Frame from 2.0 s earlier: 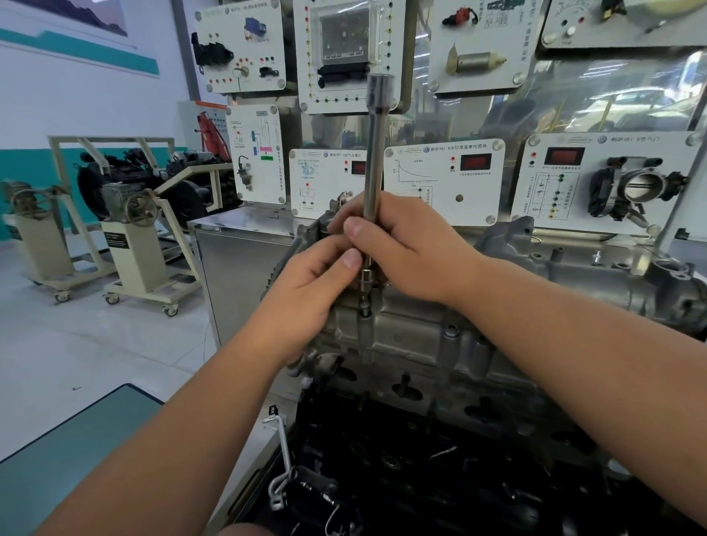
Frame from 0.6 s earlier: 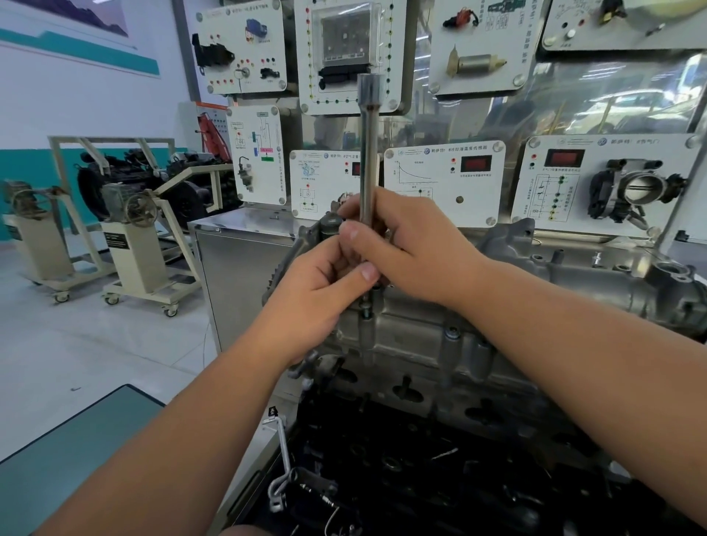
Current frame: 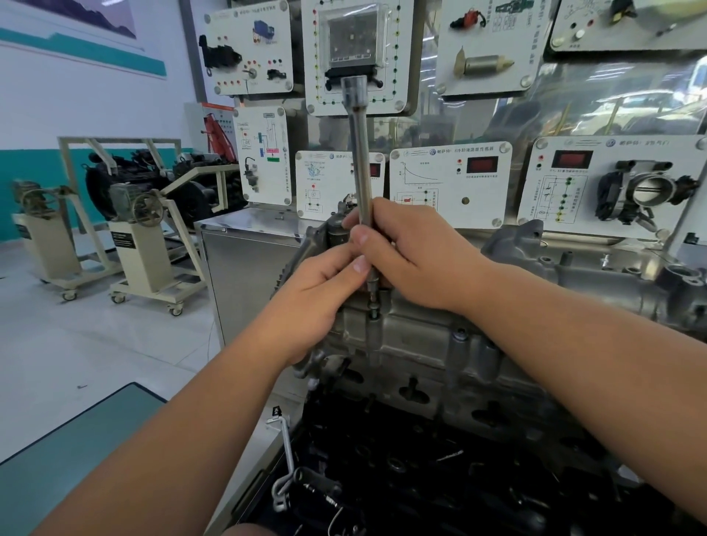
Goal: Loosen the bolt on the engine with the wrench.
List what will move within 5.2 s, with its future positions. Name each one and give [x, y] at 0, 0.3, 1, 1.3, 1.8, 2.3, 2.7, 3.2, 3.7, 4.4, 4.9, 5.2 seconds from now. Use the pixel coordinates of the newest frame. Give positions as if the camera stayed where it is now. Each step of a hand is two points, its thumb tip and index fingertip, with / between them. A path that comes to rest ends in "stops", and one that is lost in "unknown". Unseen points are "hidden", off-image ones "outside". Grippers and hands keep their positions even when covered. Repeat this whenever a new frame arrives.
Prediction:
long steel socket wrench extension: [363, 192] [371, 191] [376, 190] [379, 189] [383, 188] [381, 189] [376, 188] [383, 189] [375, 189] [383, 189] stops
left hand: [372, 253]/[398, 245] [385, 264]/[398, 250] [371, 250]/[400, 244] [385, 259]/[404, 243] [385, 258]/[404, 246] [377, 252]/[402, 243] [386, 266]/[402, 245] [383, 255]/[404, 245] [373, 249]/[399, 243] stops
right hand: [353, 227]/[359, 236] [350, 225]/[352, 223] [354, 218]/[341, 218] [349, 218]/[352, 197] [356, 218]/[347, 215] [357, 212]/[349, 207] [349, 224]/[342, 207] [354, 218]/[343, 212] [355, 211]/[347, 207] [353, 219]/[331, 219] [361, 218]/[350, 231] [360, 210]/[340, 205]

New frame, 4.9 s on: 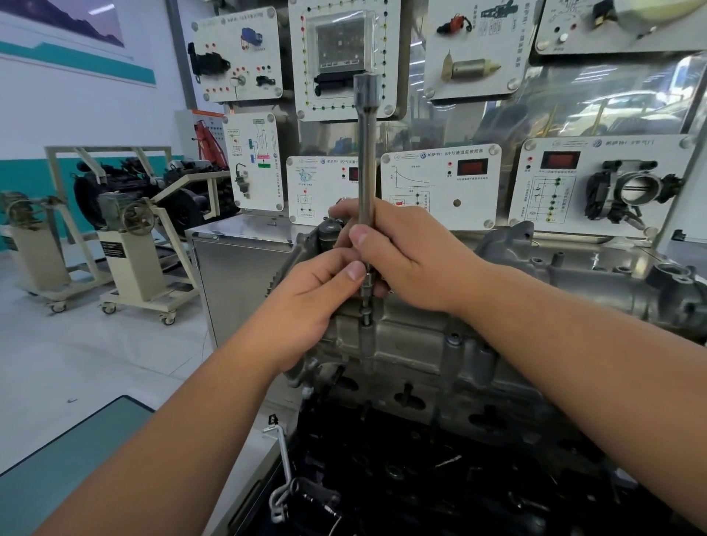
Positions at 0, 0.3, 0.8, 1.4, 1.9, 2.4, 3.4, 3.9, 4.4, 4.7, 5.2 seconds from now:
left hand: [363, 260]/[388, 264] [365, 256]/[392, 258] [365, 254]/[394, 257] [364, 255]/[391, 262] [364, 255]/[388, 274] [361, 251]/[390, 258] [366, 264]/[387, 270] [364, 255]/[388, 258] [365, 260]/[387, 266] [370, 256]/[390, 250] [365, 253]/[390, 249]
right hand: [350, 224]/[339, 237] [349, 215]/[329, 211] [351, 214]/[330, 207] [351, 219]/[334, 223] [347, 221]/[325, 206] [354, 224]/[337, 229] [345, 222]/[328, 223] [348, 222]/[329, 217] [345, 218]/[324, 201] [347, 217]/[328, 208] [349, 213]/[331, 198]

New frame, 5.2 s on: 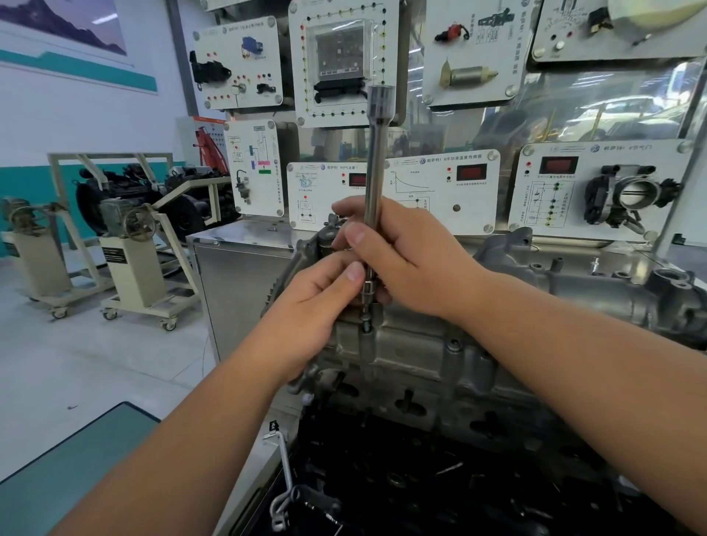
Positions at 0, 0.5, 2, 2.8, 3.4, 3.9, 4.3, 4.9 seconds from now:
right hand: [349, 220]/[331, 206] [350, 223]/[330, 216] [353, 220]/[342, 223] [344, 226]/[335, 214] [348, 225]/[329, 217] [353, 222]/[331, 213] [351, 225]/[335, 221] [350, 230]/[335, 238]

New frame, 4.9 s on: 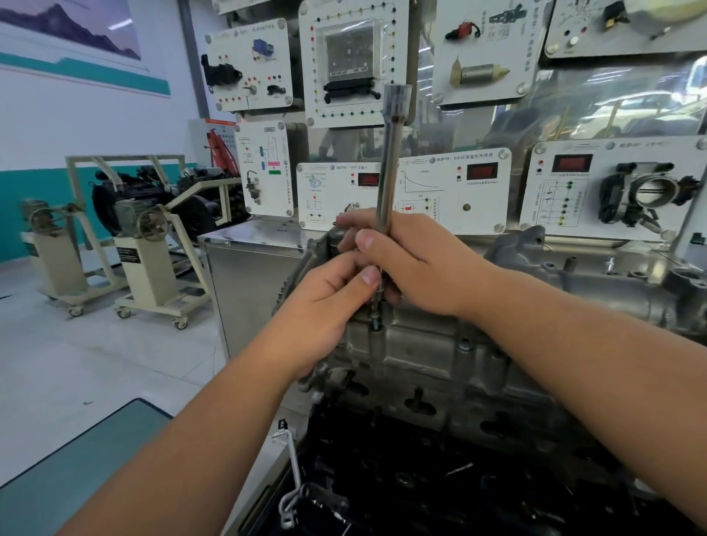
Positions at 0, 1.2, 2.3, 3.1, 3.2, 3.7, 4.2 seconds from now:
left hand: [380, 263]/[403, 264] [387, 267]/[402, 253] [383, 261]/[405, 261] [386, 273]/[398, 237] [384, 266]/[401, 243] stops
right hand: [360, 229]/[345, 236] [352, 223]/[343, 206] [361, 222]/[339, 214] [348, 236]/[341, 203] [352, 228]/[342, 209] [356, 224]/[342, 212] [357, 222]/[346, 221]

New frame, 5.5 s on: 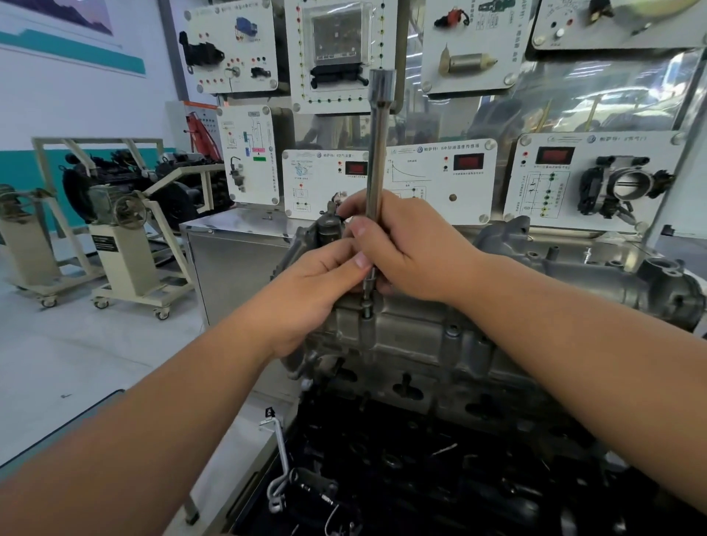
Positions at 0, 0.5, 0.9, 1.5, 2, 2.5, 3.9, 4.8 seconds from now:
long steel socket wrench extension: [374, 188] [373, 185] [363, 188] [357, 188] [372, 187] stops
left hand: [377, 246]/[399, 251] [366, 243]/[395, 255] [377, 251]/[396, 236] [373, 255]/[388, 237] [376, 253]/[393, 242] [377, 258]/[390, 237] [380, 258]/[398, 242] [372, 246]/[392, 243]
right hand: [352, 214]/[338, 214] [353, 211]/[346, 222] [346, 210]/[344, 204] [347, 217]/[347, 224] [346, 209]/[342, 214] [341, 216]/[342, 197] [346, 214]/[330, 191] [353, 208]/[337, 204]

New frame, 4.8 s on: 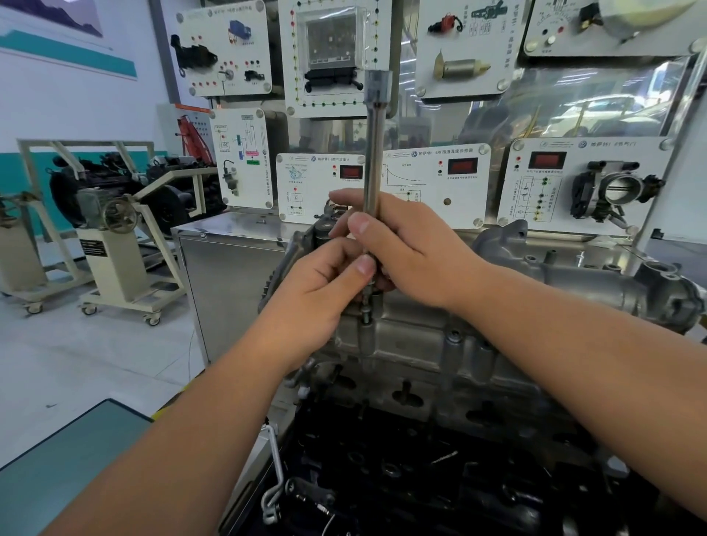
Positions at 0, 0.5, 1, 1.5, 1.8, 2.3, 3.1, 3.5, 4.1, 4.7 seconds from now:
left hand: [373, 252]/[394, 249] [373, 256]/[394, 246] [379, 260]/[397, 241] [379, 263]/[397, 247] [364, 249]/[393, 249] [365, 250]/[396, 247] [378, 259]/[392, 242] [383, 263]/[392, 242] [377, 257]/[394, 241] [364, 248]/[392, 245]

